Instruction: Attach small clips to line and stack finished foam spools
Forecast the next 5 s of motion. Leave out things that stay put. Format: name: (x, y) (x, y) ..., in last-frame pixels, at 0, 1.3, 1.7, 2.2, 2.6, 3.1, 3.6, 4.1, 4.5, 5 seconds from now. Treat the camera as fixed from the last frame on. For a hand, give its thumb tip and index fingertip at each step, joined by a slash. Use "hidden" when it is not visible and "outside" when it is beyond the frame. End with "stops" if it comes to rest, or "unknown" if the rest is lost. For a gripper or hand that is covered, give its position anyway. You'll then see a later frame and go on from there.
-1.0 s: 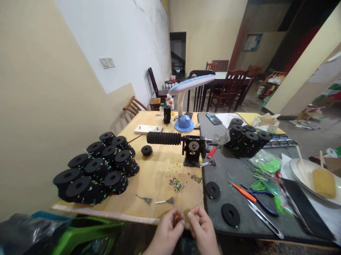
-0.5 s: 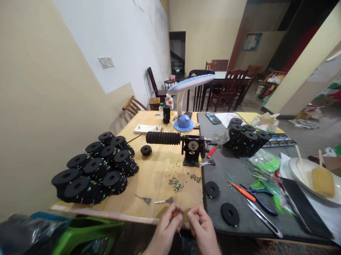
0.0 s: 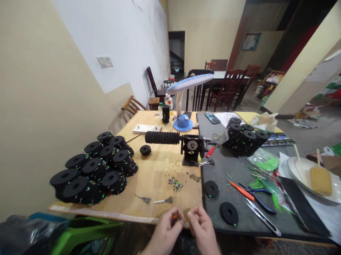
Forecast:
wire bundle of orange line stoppers: (175, 217) (175, 216) (173, 212) (172, 216) (167, 210) (166, 214) (163, 202) (180, 215) (180, 218) (161, 182)
left hand: (184, 219)/(182, 223) (187, 219)/(183, 225) (184, 212)/(182, 219) (184, 218)/(183, 224) (178, 213)/(175, 217) (176, 214)/(175, 221) (174, 200)/(174, 199) (194, 215)/(196, 215) (192, 219)/(191, 223) (163, 187)/(167, 184)
right hand: (189, 211)/(190, 219) (187, 211)/(189, 220) (183, 213)/(185, 219) (188, 222)/(187, 227) (199, 220)/(200, 228) (185, 220)/(182, 208) (184, 211)/(190, 219) (192, 213)/(190, 215) (195, 205)/(193, 210) (197, 204)/(197, 211)

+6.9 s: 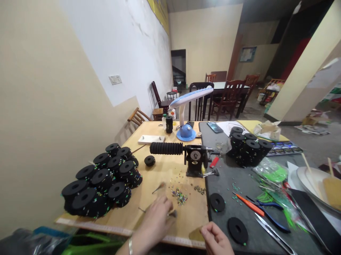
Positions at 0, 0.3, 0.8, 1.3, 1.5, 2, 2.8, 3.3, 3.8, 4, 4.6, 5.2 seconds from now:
gray line stopper bundle with white stem: (173, 214) (176, 216) (183, 235) (184, 234) (180, 235) (178, 235) (178, 235) (179, 236) (179, 235) (180, 234) (180, 237) (179, 233)
left hand: (170, 215)/(173, 213) (175, 220)/(175, 223) (189, 237)/(180, 240) (190, 236)/(182, 241) (189, 233)/(185, 235) (188, 229)/(184, 238) (186, 229)/(182, 236) (188, 230)/(184, 239) (189, 233)/(186, 242) (188, 234)/(185, 244) (189, 241)/(188, 246) (189, 236)/(188, 240)
right hand: (203, 227)/(204, 236) (197, 229)/(198, 240) (189, 230)/(189, 240) (187, 229)/(190, 239) (188, 229)/(191, 239) (188, 238)/(190, 250) (187, 235)/(189, 248) (187, 233)/(190, 246) (188, 232)/(188, 241) (189, 231)/(190, 240) (195, 224)/(195, 236) (195, 227)/(196, 238)

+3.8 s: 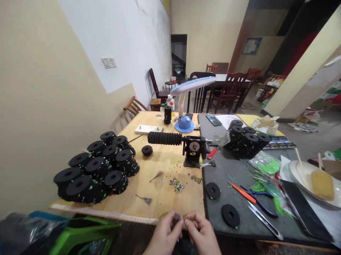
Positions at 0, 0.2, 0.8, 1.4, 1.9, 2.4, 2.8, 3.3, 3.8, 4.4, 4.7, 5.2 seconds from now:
gray line stopper bundle with white stem: (176, 220) (177, 219) (178, 221) (177, 218) (179, 219) (179, 218) (177, 214) (173, 205) (173, 216) (172, 205) (171, 206) (167, 207)
left hand: (186, 218)/(182, 226) (185, 219)/(182, 227) (186, 225)/(185, 229) (186, 220)/(185, 224) (188, 222)/(186, 226) (188, 220)/(186, 225) (188, 217)/(186, 220) (179, 204)/(180, 206) (184, 217)/(184, 220) (185, 205)/(180, 212) (184, 206)/(179, 214) (177, 206)/(174, 216)
right hand: (185, 217)/(184, 225) (186, 216)/(186, 224) (192, 210)/(192, 221) (192, 213)/(192, 222) (194, 212)/(193, 221) (192, 212)/(192, 222) (187, 217)/(189, 225) (192, 225)/(196, 232) (191, 220)/(196, 230) (190, 224)/(194, 234) (198, 215)/(195, 210) (175, 210)/(175, 211)

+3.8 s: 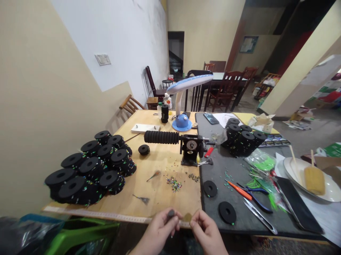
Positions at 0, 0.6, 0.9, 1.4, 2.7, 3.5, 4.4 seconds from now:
gray line stopper bundle with white stem: (170, 215) (169, 205) (167, 207) (158, 210) hidden (162, 205) (162, 205)
left hand: (181, 215)/(181, 219) (182, 204)/(177, 211) (181, 205)/(176, 213) (174, 205)/(171, 215) (171, 191)/(176, 192) (186, 209)/(181, 210) (184, 210)/(179, 210)
right hand: (188, 219)/(193, 228) (188, 222)/(192, 232) (195, 213)/(192, 209) (172, 209)/(172, 210) (191, 208)/(191, 216) (187, 215)/(186, 225) (183, 212)/(181, 224)

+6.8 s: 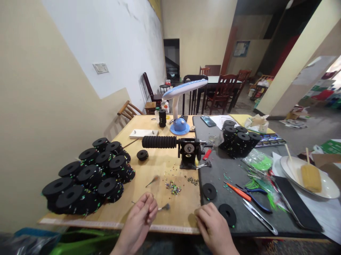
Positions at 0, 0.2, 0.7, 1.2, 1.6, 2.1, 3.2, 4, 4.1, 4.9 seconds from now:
gray line stopper bundle with white stem: (164, 208) (164, 208) (164, 208) (164, 208) (164, 208) (166, 210) (173, 222) (170, 222) (170, 222) (171, 219)
left hand: (154, 197)/(150, 204) (156, 198)/(153, 207) (168, 220)/(169, 230) (168, 229)/(170, 240) (162, 214)/(162, 223) (165, 211)/(171, 205) (181, 223)/(175, 229) (181, 218)/(177, 224) (181, 217)/(177, 223) (179, 219)/(176, 225)
right hand: (199, 215)/(196, 222) (200, 215)/(195, 219) (201, 221)/(195, 212) (168, 238)/(171, 247) (177, 225)/(182, 232) (185, 217)/(186, 225) (179, 217)/(180, 225) (182, 218)/(183, 227) (182, 219)/(182, 230) (179, 224)/(180, 234)

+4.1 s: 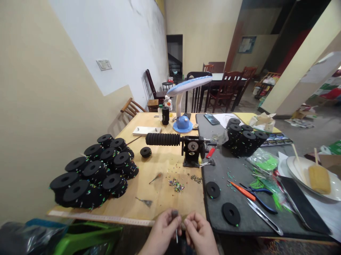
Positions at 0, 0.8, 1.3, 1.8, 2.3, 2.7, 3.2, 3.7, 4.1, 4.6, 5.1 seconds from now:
gray line stopper bundle with white stem: (175, 220) (176, 216) (178, 221) (179, 221) (178, 219) (178, 218) (174, 206) (169, 211) (171, 211) (168, 212) (166, 210)
left hand: (185, 215)/(180, 220) (182, 216)/(180, 222) (181, 220)/(181, 227) (184, 221)/(183, 230) (188, 224)/(183, 225) (188, 221)/(185, 226) (179, 206)/(181, 209) (177, 210)/(178, 214) (185, 211)/(179, 217) (179, 210)/(177, 220) (173, 210)/(172, 218)
right hand: (186, 217)/(186, 227) (183, 221)/(184, 230) (185, 217)/(185, 225) (189, 211)/(189, 222) (190, 211)/(191, 223) (188, 213)/(188, 224) (185, 223)/(189, 228) (186, 215)/(190, 224) (185, 222)/(188, 232) (196, 201)/(193, 196) (176, 216)/(181, 223)

